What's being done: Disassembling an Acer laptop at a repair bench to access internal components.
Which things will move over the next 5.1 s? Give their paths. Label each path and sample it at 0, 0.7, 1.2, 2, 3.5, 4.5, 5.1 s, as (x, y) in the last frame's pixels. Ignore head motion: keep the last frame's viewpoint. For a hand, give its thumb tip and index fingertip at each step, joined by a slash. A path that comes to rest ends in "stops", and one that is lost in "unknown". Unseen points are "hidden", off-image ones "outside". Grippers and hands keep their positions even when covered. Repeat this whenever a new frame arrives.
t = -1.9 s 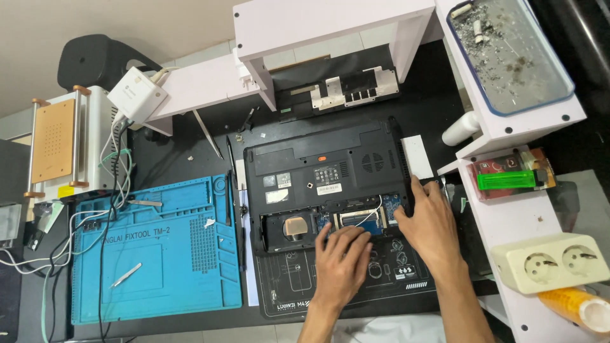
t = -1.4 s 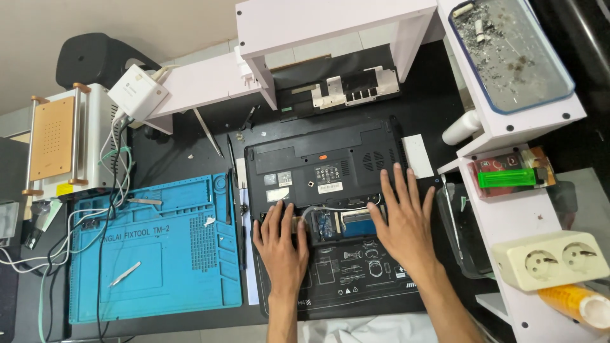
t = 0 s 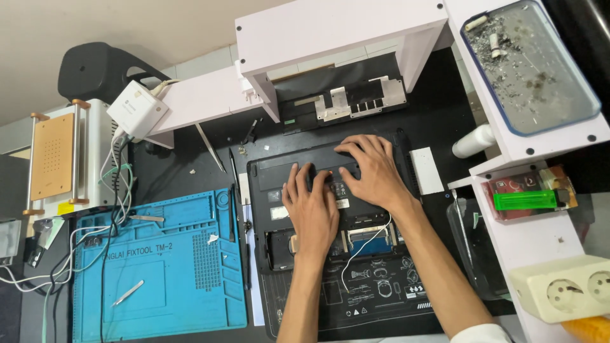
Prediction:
right hand: (342, 172)/(340, 151) (339, 162)/(333, 142) (343, 170)/(330, 139) (348, 168)/(326, 154) (337, 166)/(314, 143) (340, 171)/(343, 141) (335, 167)/(321, 140)

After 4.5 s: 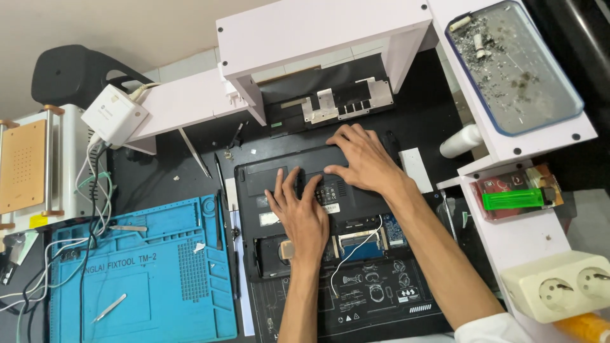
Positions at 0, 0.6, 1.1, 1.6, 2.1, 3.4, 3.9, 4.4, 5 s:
black laptop battery: (304, 162) (304, 162) (304, 162) (304, 162) (313, 156) (314, 138) (313, 143) (317, 130) (327, 112)
left hand: (313, 201)/(319, 178) (313, 198)/(321, 176) (315, 196)/(321, 175) (308, 189)/(318, 173) (314, 171)/(307, 148) (284, 137)/(277, 144) (265, 158)/(266, 153) (267, 142)/(268, 134) (285, 125)/(283, 111)
right hand: (327, 174)/(330, 144) (323, 170)/(308, 143) (344, 170)/(352, 132) (327, 168)/(326, 141) (323, 186)/(322, 175) (332, 180)/(323, 167) (355, 148)/(360, 125) (355, 134)/(361, 112) (374, 105)/(372, 88)

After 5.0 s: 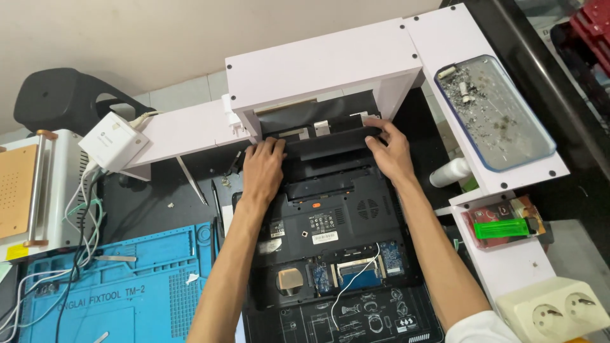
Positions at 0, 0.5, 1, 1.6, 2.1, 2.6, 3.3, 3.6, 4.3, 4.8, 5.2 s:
left hand: (283, 155)/(282, 143) (281, 156)/(282, 142) (262, 240)/(250, 218) (258, 279)/(236, 271) (258, 275)/(238, 269) (250, 277)/(228, 271) (252, 286)/(223, 279) (260, 288)/(231, 279) (227, 298)/(233, 273) (253, 275)/(243, 263) (266, 266)/(246, 258)
right hand: (368, 139)/(367, 122) (368, 151)/(365, 132) (383, 217)/(390, 188) (394, 251)/(411, 229) (394, 248)/(408, 227) (401, 256)/(423, 232) (408, 251)/(424, 227) (410, 249)/(425, 227) (410, 247)/(424, 224) (405, 244)/(417, 222) (402, 240)/(415, 220)

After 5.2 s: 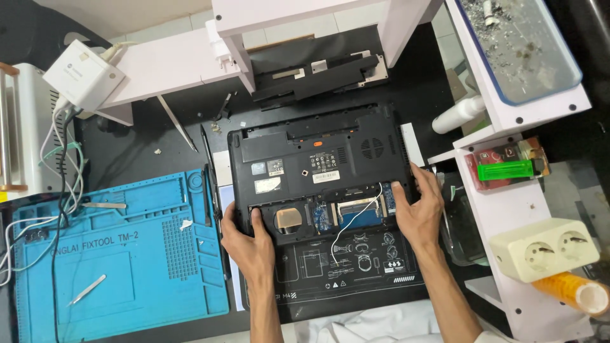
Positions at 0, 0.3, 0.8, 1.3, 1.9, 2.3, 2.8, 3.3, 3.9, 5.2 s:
thin white antenna wire: (352, 222) (352, 222) (352, 222) (352, 222) (352, 222) (352, 222) (356, 219) (343, 210) stops
left hand: (256, 210)/(235, 203) (258, 211)/(235, 203) (257, 214)/(235, 205) (311, 243)/(303, 234) (318, 245)/(307, 236) (320, 242)/(309, 236) (321, 243)/(309, 236) (324, 244)/(309, 231) (374, 244)/(371, 223) (374, 230)/(367, 222)
right hand: (398, 184)/(412, 163) (396, 183)/(411, 161) (393, 184)/(410, 158) (377, 235)/(378, 198) (378, 237)/(379, 206) (389, 233)/(384, 201) (389, 232)/(380, 200) (388, 236)/(377, 200) (397, 228)/(379, 200) (414, 209)/(430, 180)

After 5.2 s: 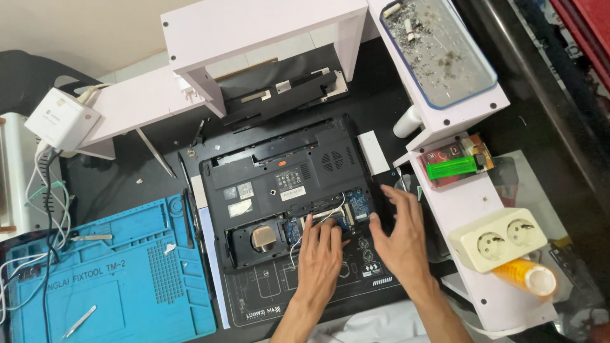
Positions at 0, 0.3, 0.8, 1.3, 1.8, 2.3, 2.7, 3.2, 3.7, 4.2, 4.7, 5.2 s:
left hand: (343, 239)/(335, 232) (344, 239)/(336, 231) (331, 254)/(334, 232) (332, 255)/(333, 234) (331, 260)/(332, 237) (342, 223)/(329, 200) (340, 209)/(329, 186) (344, 252)/(335, 236) (336, 250)/(333, 243) (328, 264)/(321, 248) (274, 267)/(268, 257) (275, 265)/(270, 258)
right hand: (374, 215)/(386, 186) (367, 210)/(383, 196) (365, 212)/(383, 197) (363, 208)/(382, 197) (363, 211)/(383, 186) (362, 212)/(381, 191) (361, 212)/(380, 191) (361, 212)/(380, 192) (361, 212)/(380, 190) (351, 213)/(378, 187) stops

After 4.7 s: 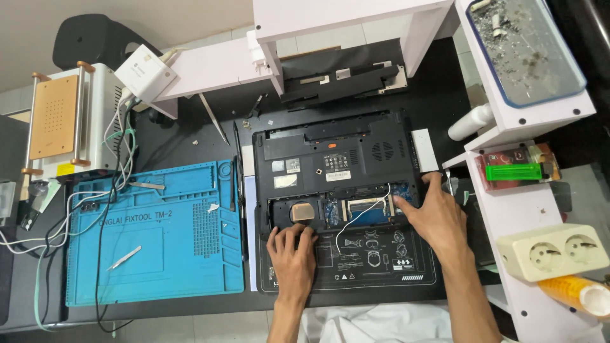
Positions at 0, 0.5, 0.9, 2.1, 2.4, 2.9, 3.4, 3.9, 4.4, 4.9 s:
left hand: (313, 238)/(310, 228) (315, 237)/(311, 229) (314, 236)/(308, 228) (321, 236)/(313, 211) (309, 237)/(326, 212) (302, 236)/(330, 218) (301, 239)/(328, 213) (303, 240)/(328, 213) (303, 241)/(329, 212) (322, 238)/(332, 206)

